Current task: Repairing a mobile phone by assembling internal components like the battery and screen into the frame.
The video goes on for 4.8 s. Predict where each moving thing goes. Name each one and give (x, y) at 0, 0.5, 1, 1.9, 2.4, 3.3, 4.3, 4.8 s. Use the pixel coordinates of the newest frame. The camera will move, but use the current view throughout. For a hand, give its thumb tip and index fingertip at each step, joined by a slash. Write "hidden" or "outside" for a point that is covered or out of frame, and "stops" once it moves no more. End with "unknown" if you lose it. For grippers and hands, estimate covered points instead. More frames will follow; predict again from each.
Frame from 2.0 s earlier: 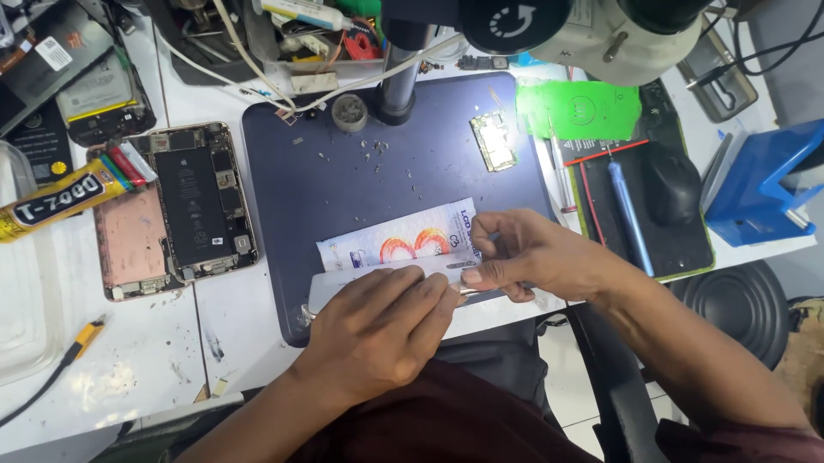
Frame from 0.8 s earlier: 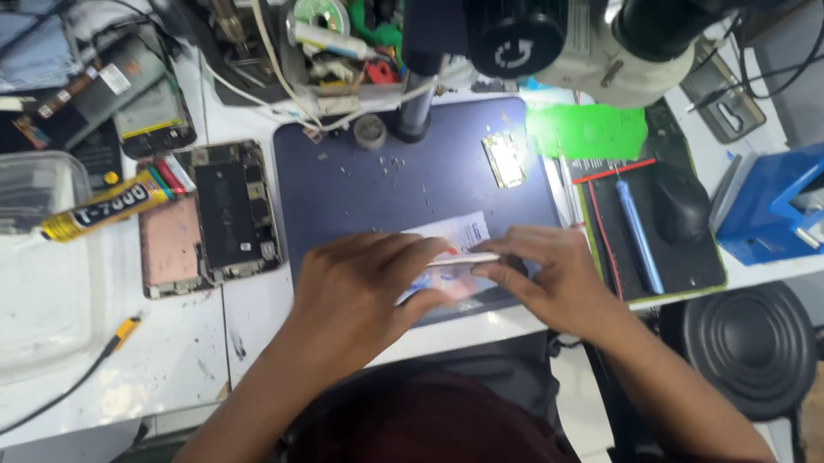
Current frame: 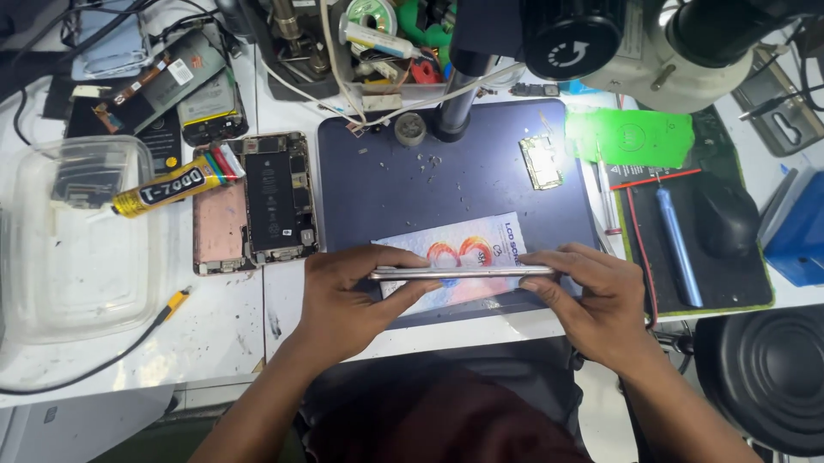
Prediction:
phone with LCD Screen film: (463, 273) (458, 273) (511, 281) (505, 279) (511, 278) (504, 269) (522, 255) (240, 229)
left hand: (428, 282)/(420, 264) (434, 276)/(407, 250) (517, 295)/(505, 269) (503, 294)/(497, 263) (505, 291)/(499, 268) (508, 283)/(494, 257) (522, 289)/(504, 225) (224, 204)/(210, 191)
right hand: (525, 273)/(521, 265) (521, 275)/(517, 271) (542, 310)/(542, 250) (532, 296)/(529, 260) (536, 291)/(526, 261) (531, 297)/(529, 223) (551, 251)/(566, 226) (468, 290)/(469, 257)

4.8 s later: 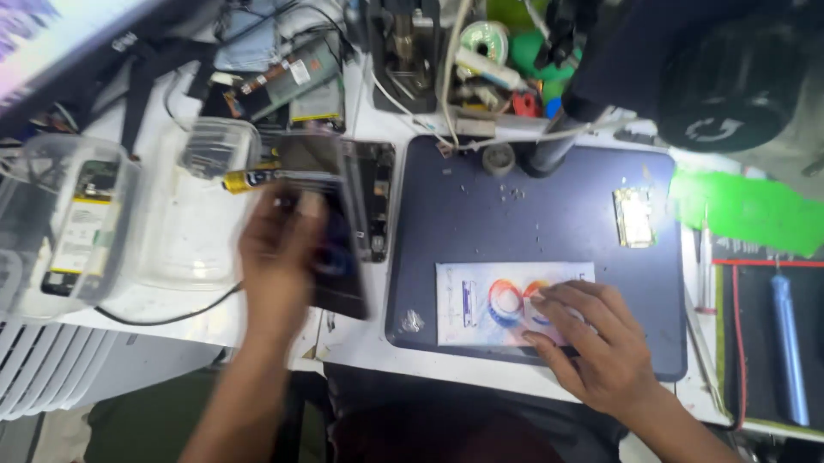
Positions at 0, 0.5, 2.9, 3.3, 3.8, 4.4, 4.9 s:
phone with LCD Screen film: (322, 229) (169, 215) (203, 198) stops
white LCD screen packet: (515, 305) (517, 300) (511, 298) (538, 283) (506, 351) stops
open phone chassis with orange flex cables: (80, 229) (80, 229) hidden (490, 273) (499, 296) (499, 300) (500, 287)
white battery with yellow edges: (77, 235) (77, 235) hidden (506, 290) (522, 307) (517, 303) (513, 288)
left hand: (314, 204)/(304, 190) (209, 214)/(139, 166) unknown
right hand: (527, 338)/(535, 304) (529, 329)/(536, 301) (533, 322)/(536, 301) (529, 358)/(555, 289) (521, 360)/(555, 273) (550, 327)/(553, 273) (559, 296)/(552, 279)

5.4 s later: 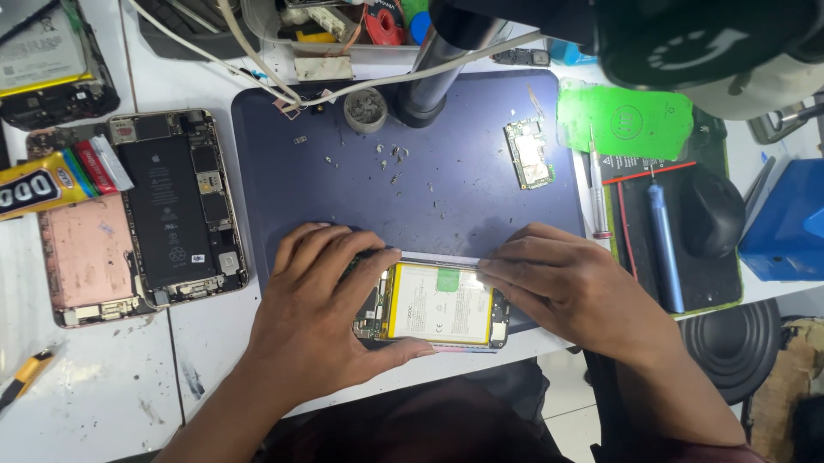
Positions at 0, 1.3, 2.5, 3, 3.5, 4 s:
left hand: (441, 356)/(394, 258) (435, 364)/(397, 269) (436, 367)/(394, 261) stops
right hand: (489, 289)/(474, 265) (454, 306)/(457, 274) (464, 309)/(453, 284) (455, 287)/(458, 283) (467, 280)/(461, 265) (447, 286)/(455, 280)

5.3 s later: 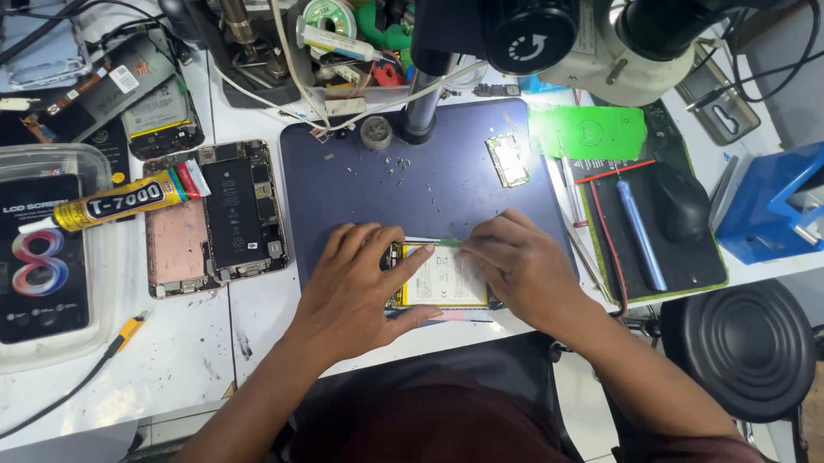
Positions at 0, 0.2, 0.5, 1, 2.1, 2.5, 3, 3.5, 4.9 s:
open phone chassis with orange flex cables: (431, 274) (432, 274) (433, 275) (436, 276) (433, 274) (428, 278) (429, 282) (452, 253) (440, 242)
white battery with yellow edges: (445, 277) (444, 275) (445, 276) (446, 277) (446, 274) (445, 282) (445, 282) (467, 249) (439, 223)
left hand: (441, 314)/(428, 250) (441, 314)/(427, 250) (439, 313)/(425, 247) (444, 314)/(439, 240) (455, 313)/(424, 230) (429, 252)/(432, 245) (431, 246)/(432, 248) (436, 234)/(437, 238) (411, 228)/(404, 270)
right hand: (460, 255)/(461, 248) (462, 246)/(465, 245) (472, 234)/(466, 237) (488, 218)/(494, 223) (452, 232)/(449, 227) (450, 247)/(441, 246) (460, 261)/(450, 264) (485, 263)/(529, 216) (413, 272)/(449, 256)

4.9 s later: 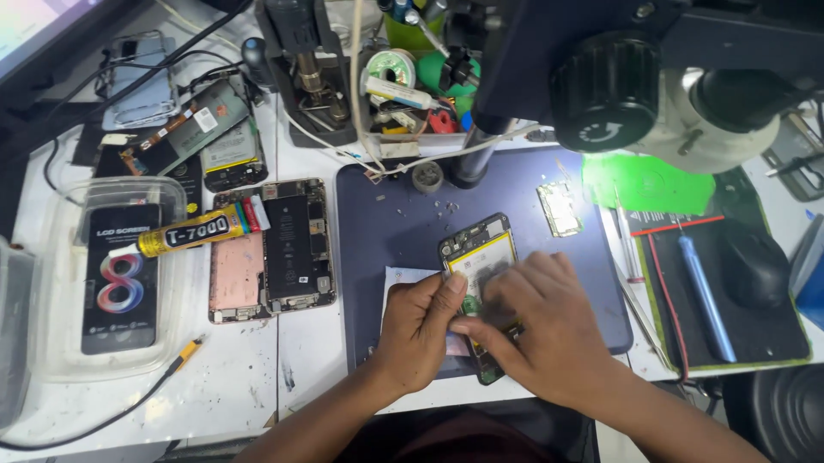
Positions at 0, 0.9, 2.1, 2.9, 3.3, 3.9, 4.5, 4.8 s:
open phone chassis with orange flex cables: (487, 296) (476, 325) (466, 333) (454, 289) (472, 291) (477, 303) (472, 317) (485, 340)
white battery with yellow edges: (487, 277) (479, 309) (515, 348) (521, 284) (518, 299) (537, 322) (557, 302) (551, 319)
left hand: (457, 279)/(447, 319) (444, 280)/(506, 286) (421, 269)/(438, 266) (417, 255)/(470, 233) (419, 270)/(499, 239) (412, 279)/(498, 261) (454, 290)/(460, 267) (497, 328)/(502, 314)
right hand: (458, 327)/(495, 312) (455, 324)/(483, 355) (522, 337)/(549, 366) (519, 264)/(529, 271) (508, 309)/(521, 311) (536, 345)/(554, 326) (583, 264)/(551, 255) (578, 274)/(543, 272)

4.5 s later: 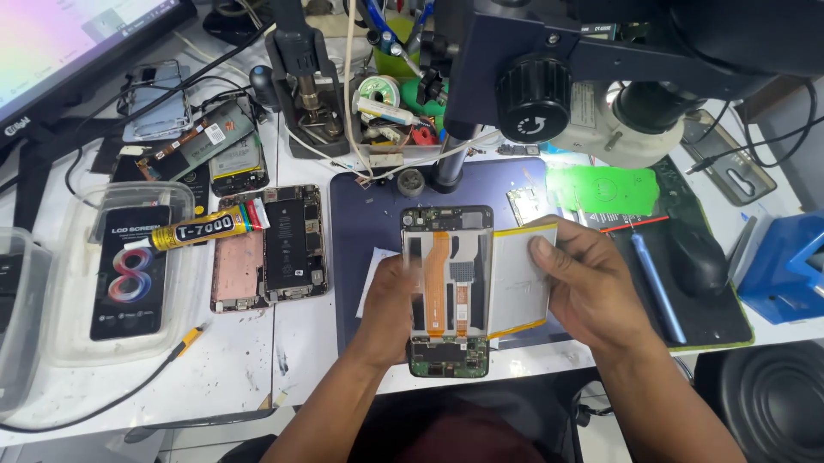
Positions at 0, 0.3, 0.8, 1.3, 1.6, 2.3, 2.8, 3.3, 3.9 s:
open phone chassis with orange flex cables: (448, 292) (457, 308) (375, 311) (409, 290) (432, 300) (434, 293) (439, 293) (447, 293) (459, 305)
white battery with yellow edges: (521, 279) (518, 297) outside (654, 207) stops
left hand: (431, 266)/(437, 251) (468, 295)/(472, 286) (365, 286)/(381, 280) (425, 272)/(417, 243) (465, 281)/(472, 256) (421, 325)/(414, 305) (418, 324)/(414, 308) (426, 334)/(412, 261) (441, 350)/(426, 274)
right hand: (538, 241)/(513, 237) (536, 253)/(508, 254) (811, 342)/(802, 356) (660, 184)/(680, 166) (559, 275)/(558, 243) (429, 307)/(422, 288) (478, 318)/(480, 292) (486, 337)/(497, 272) (482, 346)/(485, 273)

